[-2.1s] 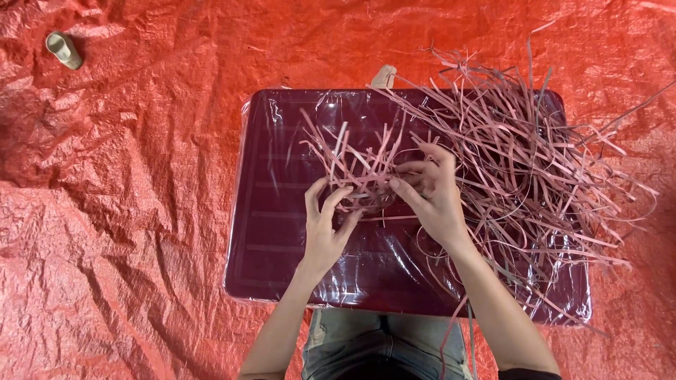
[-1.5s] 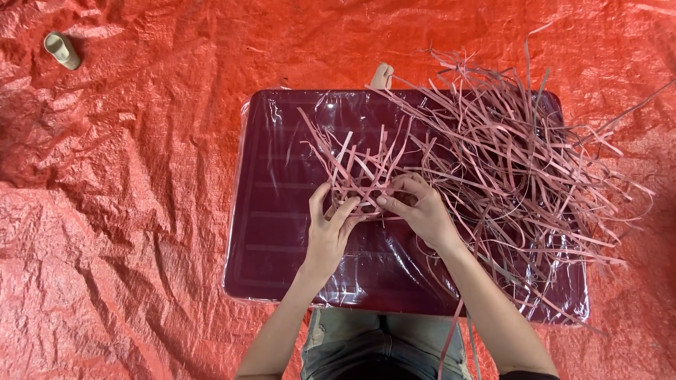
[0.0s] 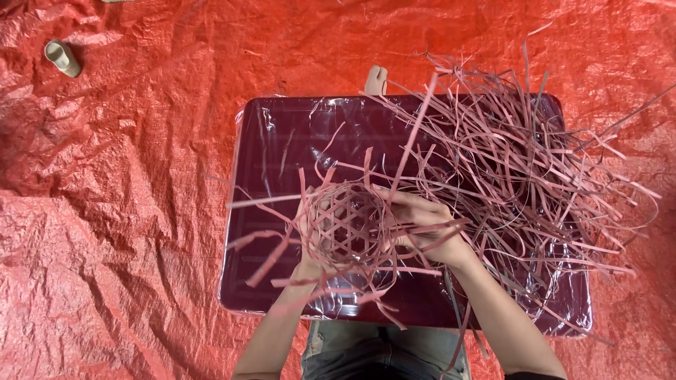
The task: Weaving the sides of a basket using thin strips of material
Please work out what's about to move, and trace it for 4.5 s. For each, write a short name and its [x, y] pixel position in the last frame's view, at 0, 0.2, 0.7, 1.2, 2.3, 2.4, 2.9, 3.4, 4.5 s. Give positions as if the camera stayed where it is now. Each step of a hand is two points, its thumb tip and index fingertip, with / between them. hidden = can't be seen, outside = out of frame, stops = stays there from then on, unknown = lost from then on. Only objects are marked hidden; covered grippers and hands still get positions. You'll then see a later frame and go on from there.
partly woven pink basket: [348, 224] [348, 198] [360, 193] [364, 196] [363, 198] [363, 198] [363, 200] [364, 198] [381, 185]
left hand: [369, 244]/[317, 171] [373, 251]/[318, 172] [336, 197]/[317, 174] [390, 233]/[356, 191] [374, 213]/[360, 191] [374, 213]/[361, 189] [371, 211]/[371, 188] [373, 197]/[374, 189] [373, 204]/[385, 206]
right hand: [383, 241]/[389, 227] [381, 227]/[383, 207] [387, 196]/[389, 192] [391, 186]/[392, 194] [387, 187]/[387, 195] [386, 188]/[388, 196] [387, 190]/[391, 201] [385, 192]/[388, 200] [396, 199]/[385, 192]

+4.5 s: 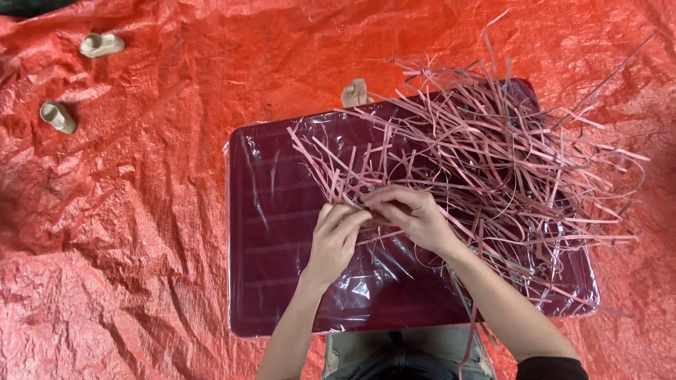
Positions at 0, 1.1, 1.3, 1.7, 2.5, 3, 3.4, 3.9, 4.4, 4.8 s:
partly woven pink basket: [361, 197] [357, 214] [354, 215] [353, 210] [360, 210] [359, 210] [359, 210] [357, 202] [362, 203] [363, 204]
left hand: [358, 217]/[369, 217] [349, 216]/[349, 214] [344, 213]/[343, 210] [349, 215]/[350, 215] [358, 220]/[374, 211] [354, 216]/[339, 195] [356, 216]/[347, 202] [339, 207]/[345, 207] [375, 223]/[367, 195] [373, 220]/[367, 197]
right hand: [378, 209]/[366, 205] [415, 199]/[396, 205] [410, 223]/[394, 219] [368, 220]/[369, 210] [371, 212]/[368, 210] [369, 212]/[369, 209] [368, 209]/[369, 208] [382, 197]/[379, 199] [384, 199]/[383, 203] [383, 202]/[383, 204]

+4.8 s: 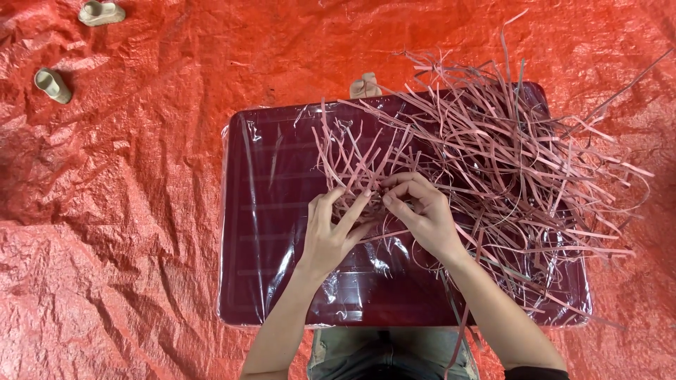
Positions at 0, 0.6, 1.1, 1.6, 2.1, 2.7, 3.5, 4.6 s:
left hand: [373, 216]/[369, 192] [375, 222]/[373, 197] [368, 214]/[361, 184] [371, 215]/[362, 187] [374, 221]/[365, 188] [364, 214]/[360, 191] [356, 208]/[371, 193] [345, 198]/[341, 172]
right hand: [385, 199]/[385, 201] [380, 198]/[381, 181] [385, 198]/[384, 194] [375, 196]/[377, 187] [379, 190]/[378, 185] [372, 200]/[370, 197] [371, 205]/[373, 202] [377, 193]/[375, 192]

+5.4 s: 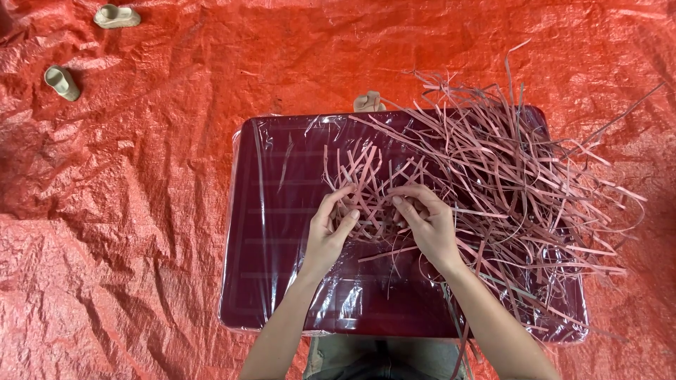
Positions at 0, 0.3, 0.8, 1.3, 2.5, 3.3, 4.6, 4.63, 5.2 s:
partly woven pink basket: [373, 208] [372, 208] [364, 209] [365, 212] [354, 211] [356, 209] [357, 208] [357, 208] [363, 204]
left hand: [359, 211]/[353, 187] [366, 215]/[357, 189] [365, 217]/[352, 193] [372, 218]/[345, 192] [360, 218]/[357, 217] [358, 220]/[368, 208] [360, 221]/[359, 218] [360, 222]/[359, 218] [366, 226]/[355, 222]
right hand: [398, 198]/[393, 192] [396, 196]/[386, 190] [384, 212]/[385, 190] [380, 216]/[385, 203] [373, 213]/[372, 209] [370, 217]/[369, 216] [367, 222]/[368, 219] stops

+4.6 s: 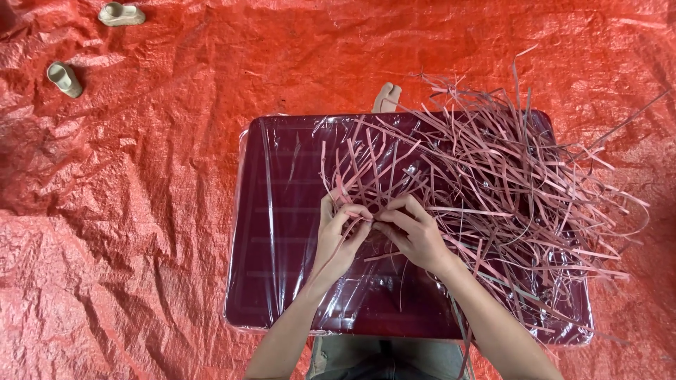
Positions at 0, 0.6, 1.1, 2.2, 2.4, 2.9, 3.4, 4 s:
partly woven pink basket: [367, 207] [372, 203] [376, 200] [373, 198] [374, 198] [368, 191] [364, 194] [394, 192]
left hand: [370, 221]/[370, 216] [375, 225]/[365, 221] [374, 228]/[368, 224] [368, 216]/[378, 215] [368, 212]/[375, 212] [364, 221]/[367, 231] [365, 233]/[364, 245] [371, 229]/[375, 221]
right hand: [376, 220]/[377, 218] [380, 220]/[375, 222] [382, 218]/[380, 218] [384, 212]/[384, 209] [387, 210]/[387, 204] [399, 212]/[393, 211] [400, 228]/[401, 218] [389, 225]/[417, 168]

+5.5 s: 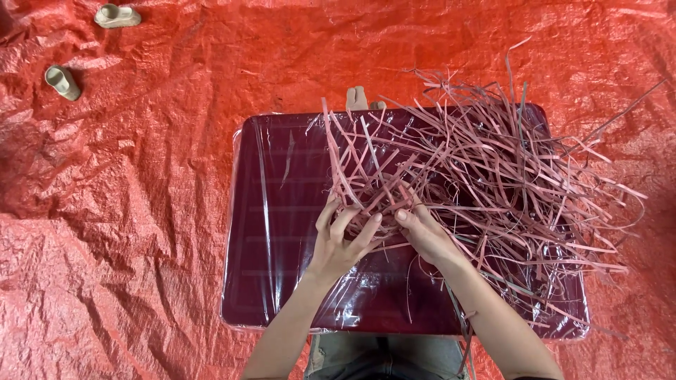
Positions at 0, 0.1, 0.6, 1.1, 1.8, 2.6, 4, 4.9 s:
partly woven pink basket: [372, 205] [372, 204] [372, 203] [375, 200] [357, 197] [365, 201] stops
left hand: [386, 234]/[379, 214] [384, 234]/[376, 212] [381, 230]/[375, 211] [382, 242]/[332, 190] [378, 219]/[331, 190] [375, 222]/[347, 190] [369, 222]/[345, 192] [376, 236]/[341, 200]
right hand: [391, 209]/[400, 183] [398, 206]/[401, 186] [403, 215]/[395, 201] [407, 193]/[394, 188] [380, 211]/[388, 189] [383, 219]/[380, 219] [376, 218]/[380, 218] [382, 235]/[405, 185]

